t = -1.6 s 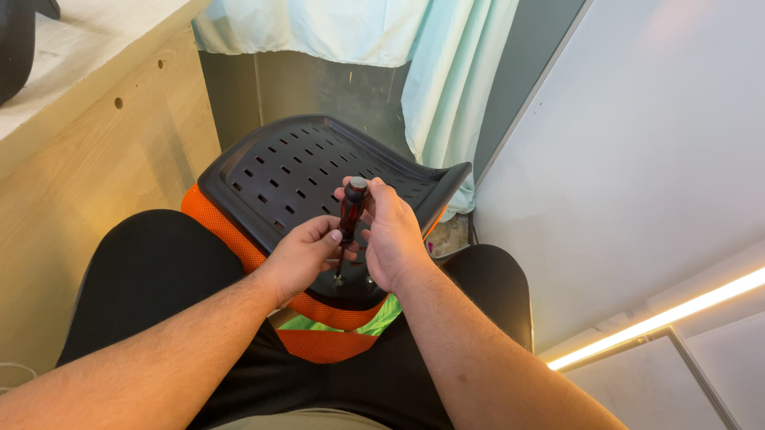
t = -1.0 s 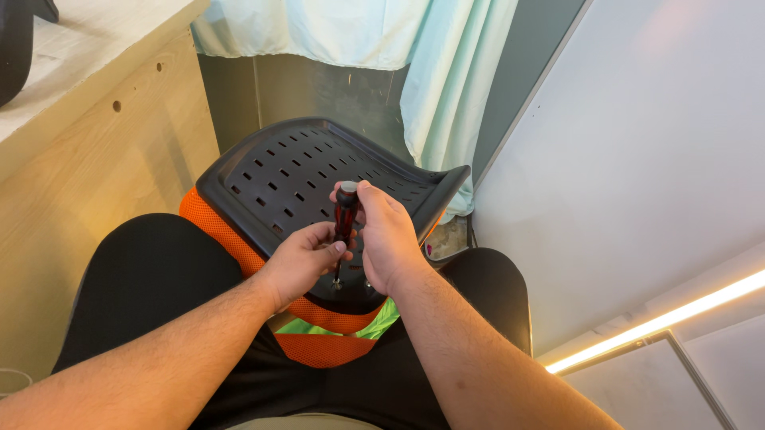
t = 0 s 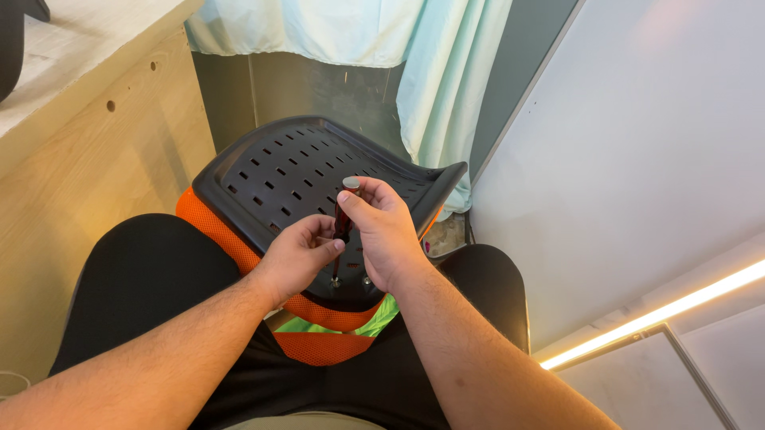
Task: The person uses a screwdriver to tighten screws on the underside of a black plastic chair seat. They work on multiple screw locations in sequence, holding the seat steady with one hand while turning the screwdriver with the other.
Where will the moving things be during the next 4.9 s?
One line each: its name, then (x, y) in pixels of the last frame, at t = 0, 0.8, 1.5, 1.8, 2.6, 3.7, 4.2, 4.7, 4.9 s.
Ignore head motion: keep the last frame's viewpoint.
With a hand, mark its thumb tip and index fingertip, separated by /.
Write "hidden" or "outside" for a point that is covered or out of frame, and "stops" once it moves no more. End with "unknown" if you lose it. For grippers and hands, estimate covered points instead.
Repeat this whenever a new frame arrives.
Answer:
left hand: (341, 243)/(345, 233) (339, 237)/(348, 226) (336, 239)/(351, 232) (341, 241)/(351, 233) (351, 244)/(350, 243) (348, 248)/(349, 231) (342, 242)/(357, 236) (322, 270)/(335, 255) (308, 280)/(329, 268)
right hand: (346, 190)/(347, 180) (351, 192)/(347, 186) (363, 195)/(348, 188) (359, 197)/(349, 189) (341, 211)/(348, 197) (354, 198)/(357, 190) (361, 204)/(347, 198) (334, 215)/(330, 187) (330, 213)/(328, 179)

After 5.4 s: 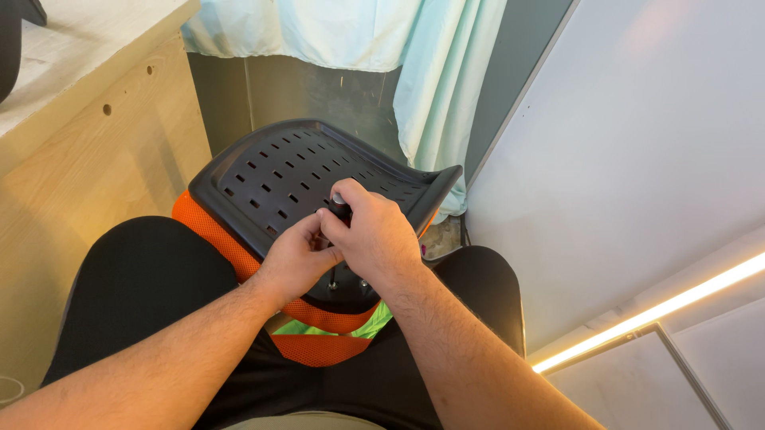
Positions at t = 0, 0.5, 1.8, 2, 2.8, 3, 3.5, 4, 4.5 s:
right hand: (328, 217)/(342, 203) (356, 194)/(338, 193) (352, 214)/(341, 203) (343, 216)/(341, 207) (342, 216)/(341, 208) (355, 214)/(342, 207) (352, 220)/(343, 206) (341, 214)/(345, 205) (345, 213)/(339, 203)

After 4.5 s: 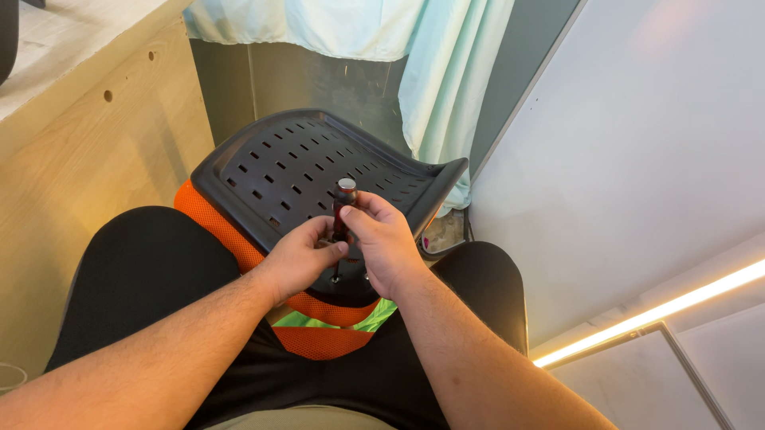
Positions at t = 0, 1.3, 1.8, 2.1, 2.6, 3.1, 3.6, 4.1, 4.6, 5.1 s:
red and black screwdriver: (341, 223) (385, 219) (384, 210) (370, 205) (369, 206) (369, 208) (357, 206) (352, 206) stops
small silver screw: (367, 277) (367, 277) (367, 277) (367, 277) (367, 277) (367, 277) (346, 277) (345, 279) (345, 287) (346, 292)
left hand: (346, 245)/(350, 232) (363, 287)/(359, 248) (349, 267)/(344, 268) (326, 268)/(335, 263) (342, 293)/(337, 266) (344, 292)/(337, 263) (342, 295)/(337, 267) (343, 299)/(336, 267) (343, 303)/(334, 274) (343, 299)/(332, 267)
right hand: (346, 207)/(340, 197) (385, 200)/(393, 188) (386, 194)/(397, 179) (363, 189)/(381, 165) (363, 194)/(375, 175) (360, 197)/(372, 177) (348, 203)/(354, 174) (342, 209)/(346, 150) (342, 210)/(335, 164) (348, 198)/(331, 164)

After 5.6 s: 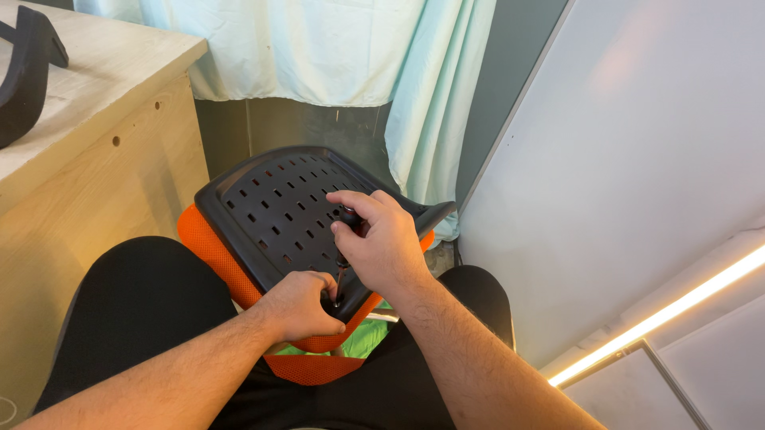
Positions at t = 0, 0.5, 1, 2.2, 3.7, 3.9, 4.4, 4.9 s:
left hand: (335, 333)/(328, 311) (337, 333)/(330, 307) (343, 269)/(351, 265) (350, 262)/(358, 258) (339, 255)/(352, 250) (341, 256)/(355, 250) (345, 256)/(358, 249) (343, 300)/(345, 294)
right hand: (335, 227)/(329, 197) (331, 230)/(325, 199) (351, 219)/(345, 199) (347, 202)/(339, 188) (372, 208)/(357, 203) (374, 207)/(360, 199) (363, 207)/(360, 199) (364, 204)/(353, 186)

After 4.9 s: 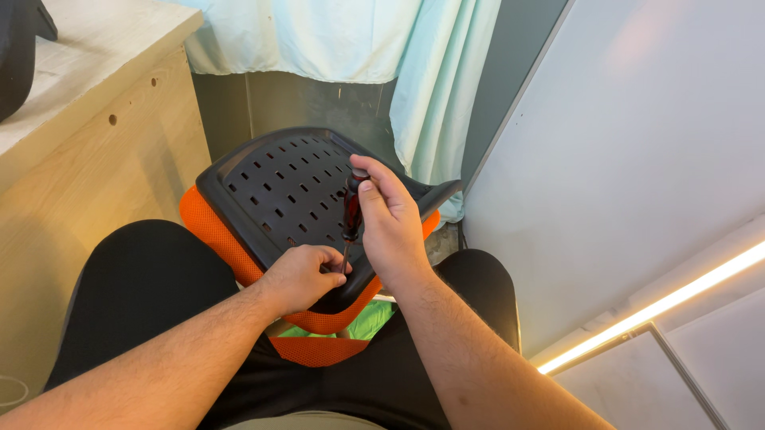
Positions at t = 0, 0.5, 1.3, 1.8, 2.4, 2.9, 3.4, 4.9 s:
left hand: (343, 280)/(345, 274) (341, 284)/(339, 280) (341, 233)/(361, 227) (348, 236)/(360, 227) (336, 230)/(355, 223) (347, 239)/(355, 232) (340, 280)/(337, 277) (343, 234)/(359, 225)
right hand: (364, 180)/(353, 161) (354, 196)/(353, 169) (370, 179)/(353, 168) (370, 175)/(365, 163) (367, 173)/(363, 158) (353, 176)/(347, 160) (348, 185)/(339, 161) (375, 179)/(356, 170)

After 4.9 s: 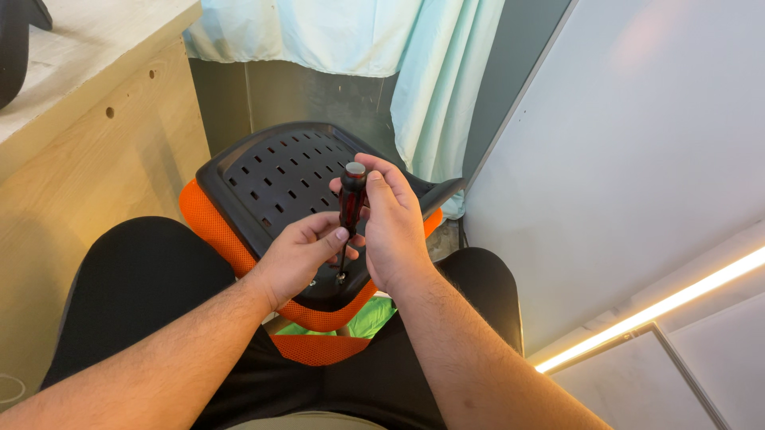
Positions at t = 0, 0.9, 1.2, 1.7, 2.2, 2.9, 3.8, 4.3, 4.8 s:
left hand: (344, 231)/(359, 222) (346, 234)/(360, 229) (347, 234)/(359, 226) (342, 276)/(348, 267) (340, 279)/(336, 274) (340, 278)/(337, 273) (349, 256)/(357, 243) (351, 238)/(353, 218) (342, 276)/(344, 272)
right hand: (376, 176)/(358, 166) (364, 175)/(350, 177) (370, 173)/(358, 171) (369, 168)/(352, 156) (353, 182)/(351, 160) (347, 178)/(345, 157) (347, 176)/(343, 155) (369, 173)/(353, 159) (344, 188)/(345, 152)

